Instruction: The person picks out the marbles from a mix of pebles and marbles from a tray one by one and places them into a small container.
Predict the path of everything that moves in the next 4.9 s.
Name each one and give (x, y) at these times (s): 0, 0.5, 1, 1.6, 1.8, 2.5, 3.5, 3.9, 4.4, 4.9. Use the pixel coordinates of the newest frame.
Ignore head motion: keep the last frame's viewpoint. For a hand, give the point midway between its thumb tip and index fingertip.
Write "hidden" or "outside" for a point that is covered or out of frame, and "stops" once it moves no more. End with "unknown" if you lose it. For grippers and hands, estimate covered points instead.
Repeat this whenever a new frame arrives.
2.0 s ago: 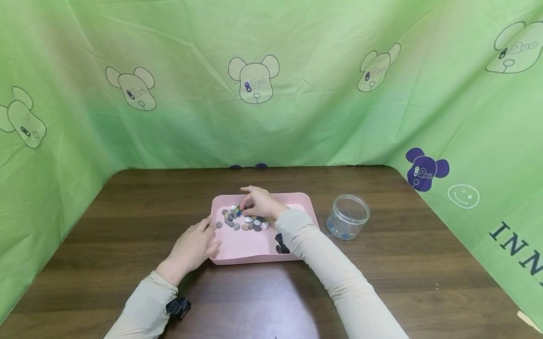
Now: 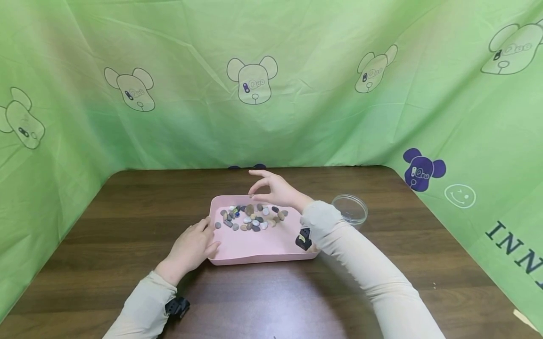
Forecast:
clear yellow-green marble: (250, 197) (258, 195) (269, 195) (281, 196) (285, 196) (306, 198) (325, 203) (333, 204) (338, 205) (344, 207)
right hand: (266, 197) (273, 197) (284, 195) (297, 197) (301, 197) (320, 199) (341, 205) (348, 206) (354, 207) (359, 209)

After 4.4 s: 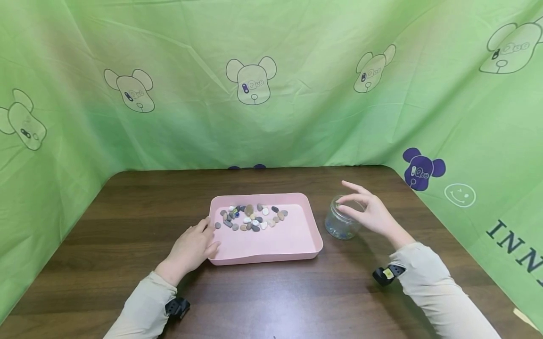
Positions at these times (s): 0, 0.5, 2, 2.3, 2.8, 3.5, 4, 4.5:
right hand: (353, 206) (359, 208) (353, 193) (325, 188) (290, 187) (265, 197) (256, 201) (252, 211)

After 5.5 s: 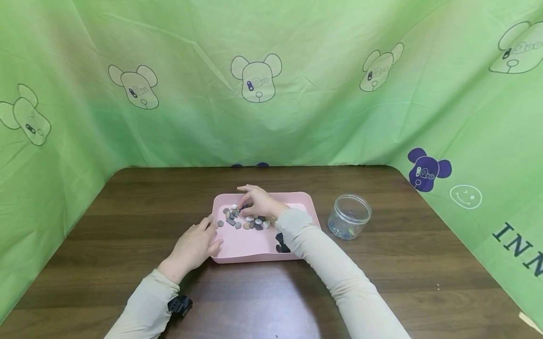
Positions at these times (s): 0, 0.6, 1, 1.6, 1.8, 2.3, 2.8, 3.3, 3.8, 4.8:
dark blue marble: (239, 211) (244, 203) (248, 199) (256, 195) (258, 194) (265, 191) (274, 190) (285, 190) (295, 191) (319, 195)
right hand: (254, 212) (258, 203) (262, 200) (271, 196) (273, 195) (281, 192) (289, 191) (299, 192) (310, 193) (334, 196)

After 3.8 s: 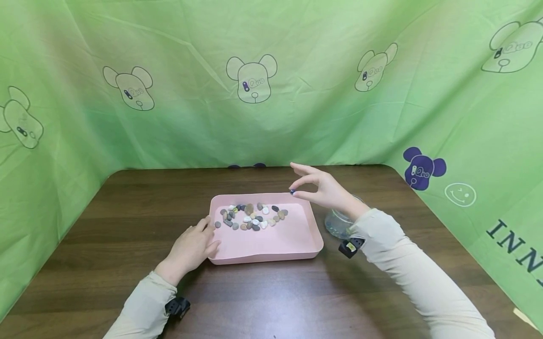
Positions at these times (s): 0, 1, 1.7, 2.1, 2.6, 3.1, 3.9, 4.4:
dark blue marble: (292, 191) (315, 195) (329, 199) (339, 200) (348, 203) (353, 206) (357, 210) hidden
right hand: (307, 193) (330, 196) (345, 201) (353, 202) (362, 205) (366, 207) (371, 210) (366, 201)

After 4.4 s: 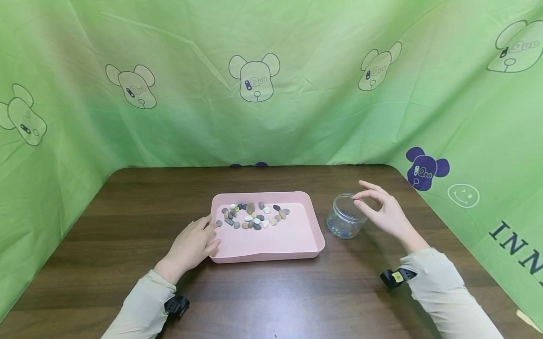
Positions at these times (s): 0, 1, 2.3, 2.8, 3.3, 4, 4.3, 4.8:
clear green-swirl marble: (237, 209) (237, 209) (237, 209) (237, 209) (236, 209) (238, 206) (240, 202) (243, 198)
right hand: (369, 201) (297, 190) (256, 200) (253, 207) (251, 210) (254, 206) (255, 203) (258, 200)

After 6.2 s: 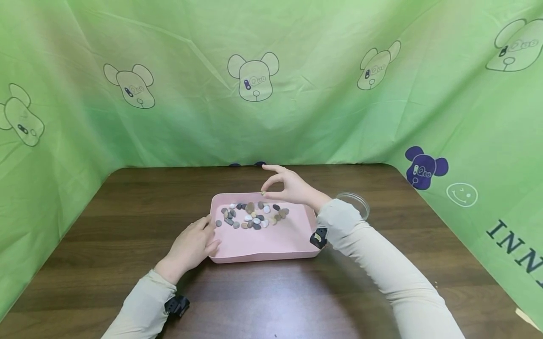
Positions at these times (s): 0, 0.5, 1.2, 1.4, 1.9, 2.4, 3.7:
clear green-swirl marble: (263, 193) (275, 192) (287, 194) (290, 194) (299, 194) (312, 197) (343, 203)
right hand: (278, 194) (290, 194) (303, 196) (306, 196) (315, 197) (328, 199) (356, 206)

